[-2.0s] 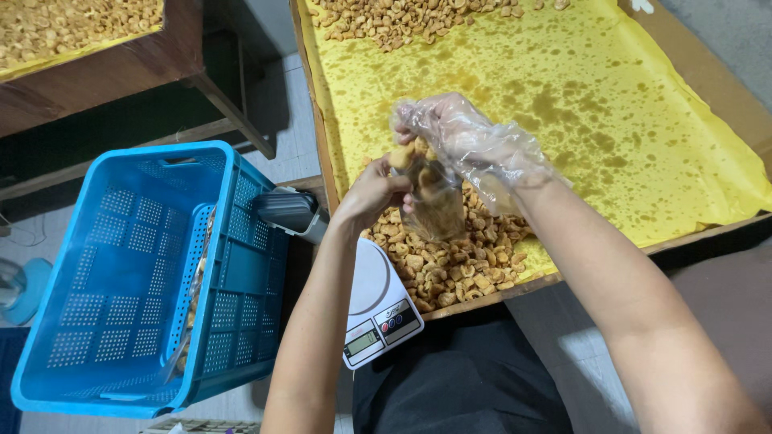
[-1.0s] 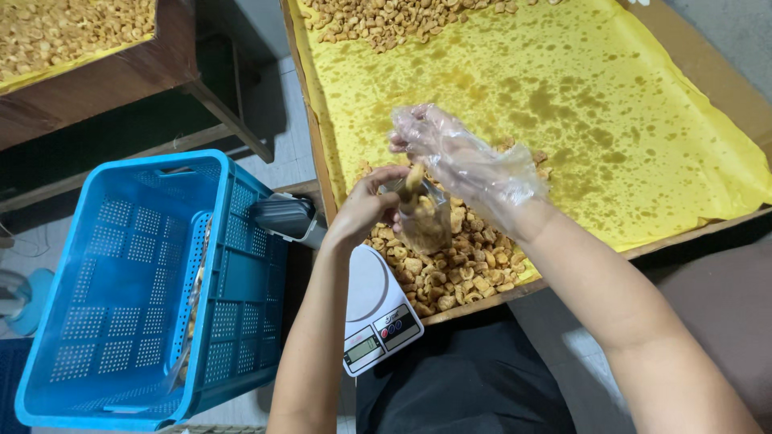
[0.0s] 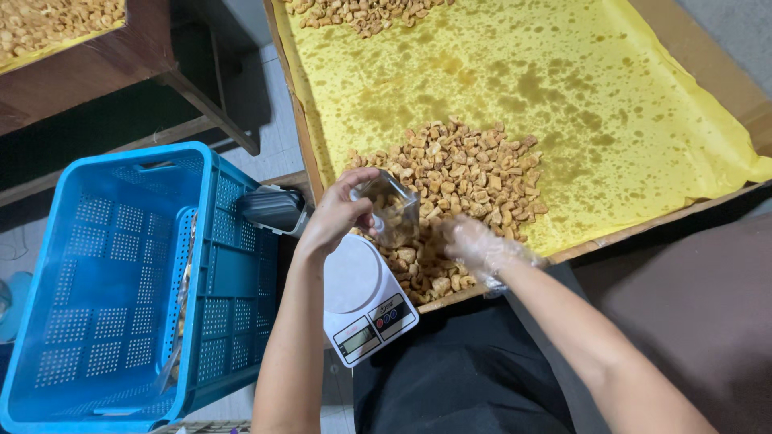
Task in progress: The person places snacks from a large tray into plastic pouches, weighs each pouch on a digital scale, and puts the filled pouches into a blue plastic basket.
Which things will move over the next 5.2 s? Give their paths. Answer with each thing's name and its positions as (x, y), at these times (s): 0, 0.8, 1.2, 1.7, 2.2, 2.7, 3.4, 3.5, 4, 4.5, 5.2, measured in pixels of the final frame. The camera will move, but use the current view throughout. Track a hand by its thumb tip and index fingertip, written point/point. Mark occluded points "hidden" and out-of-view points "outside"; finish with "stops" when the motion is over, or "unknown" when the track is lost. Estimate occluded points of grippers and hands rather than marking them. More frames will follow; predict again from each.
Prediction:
clear and silver plastic pouch: (391, 210) (421, 192) (421, 196) (387, 212) (398, 215) (407, 217) (426, 209) (425, 207) (394, 205) (328, 241) (315, 259)
left hand: (367, 207)/(379, 176) (400, 183)/(411, 147) (399, 185)/(413, 153) (366, 217)/(379, 181) (375, 216)/(387, 182) (384, 221)/(399, 182) (394, 199)/(405, 166) (395, 196)/(408, 163) (369, 201)/(383, 169) (291, 250)/(297, 205) (287, 270)/(278, 247)
right hand: (461, 246)/(442, 225) (395, 131)/(398, 133) (406, 91)/(399, 91) (531, 199)/(527, 186) (485, 237)/(499, 233) (509, 238)/(505, 230) (406, 149)/(396, 136) (407, 145)/(398, 133) (474, 109)/(450, 124) (447, 220)/(445, 208) (453, 229)/(446, 223)

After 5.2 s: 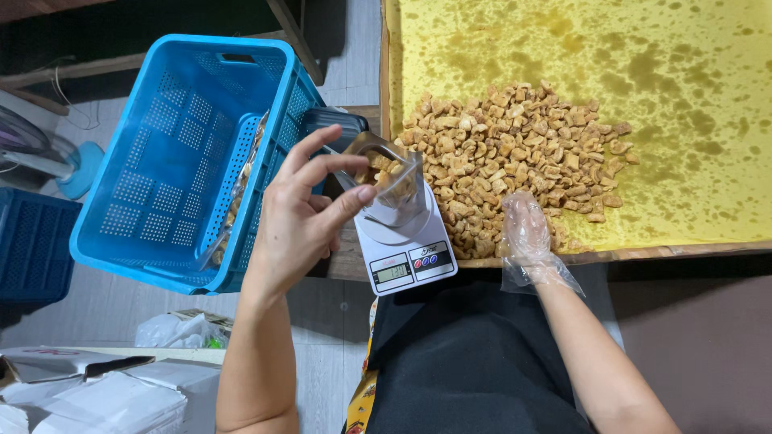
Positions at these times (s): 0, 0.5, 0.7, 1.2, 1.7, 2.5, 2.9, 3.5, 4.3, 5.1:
clear and silver plastic pouch: (390, 189) (385, 187) (389, 189) (399, 156) (418, 124) (456, 298) (454, 303) (450, 300) (412, 293) (205, 119)
left hand: (368, 189)/(361, 166) (320, 174)/(316, 195) (377, 210)/(354, 133) (380, 106)/(369, 103) (400, 76)/(382, 82) (441, 243)/(443, 237) (448, 246)/(432, 254) (458, 213)/(459, 202) (374, 235)/(386, 220) (176, 108)/(173, 94)
right hand: (512, 209)/(507, 201) (512, 214)/(507, 205) (504, 223)/(500, 207) (503, 215)/(507, 200) (504, 206)/(507, 193) (466, 243)/(452, 222) (456, 248)/(450, 237) (465, 224)/(464, 229) (407, 217)/(400, 220) (205, 83)/(184, 83)

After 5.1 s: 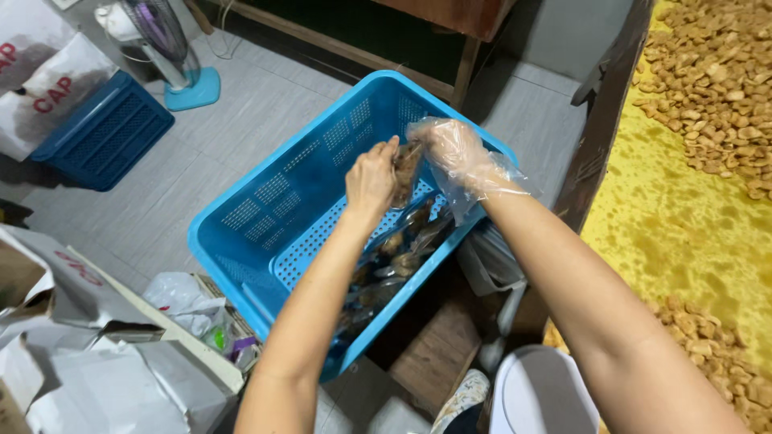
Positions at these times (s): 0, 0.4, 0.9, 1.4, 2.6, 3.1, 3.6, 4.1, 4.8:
clear and silver plastic pouch: (405, 172) (437, 189) (451, 195) (436, 182) hidden hidden hidden hidden hidden
clear and silver plastic pouch: hidden hidden hidden hidden (668, 403) (684, 409) outside outside outside
left hand: (392, 154)/(396, 138) (431, 187)/(431, 169) (446, 178)/(434, 157) (482, 241)/(478, 258) outside outside outside outside/(715, 414) (645, 367)/(644, 347)
right hand: (432, 144)/(413, 133) (449, 177)/(435, 169) (491, 170)/(477, 163) (649, 378)/(636, 358) outside outside outside outside outside

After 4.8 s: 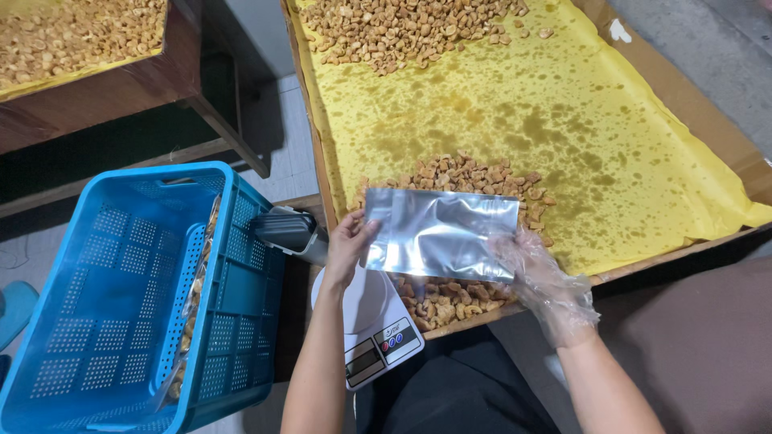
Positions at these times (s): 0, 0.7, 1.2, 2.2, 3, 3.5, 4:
clear and silver plastic pouch: (439, 234) (441, 224) (446, 230) (431, 228) (362, 207) (385, 205) (394, 219)
left hand: (374, 224)/(371, 213) (372, 224)/(369, 214) (382, 222)/(387, 220) (424, 247)/(428, 237) (339, 220)/(352, 183) (359, 218)/(373, 181) (375, 233)/(385, 200)
right hand: (490, 237)/(490, 227) (482, 237)/(474, 235) (494, 235)/(494, 244) (423, 233)/(412, 196) (377, 250)/(356, 230) (467, 268)/(442, 243) (453, 247)/(449, 242)

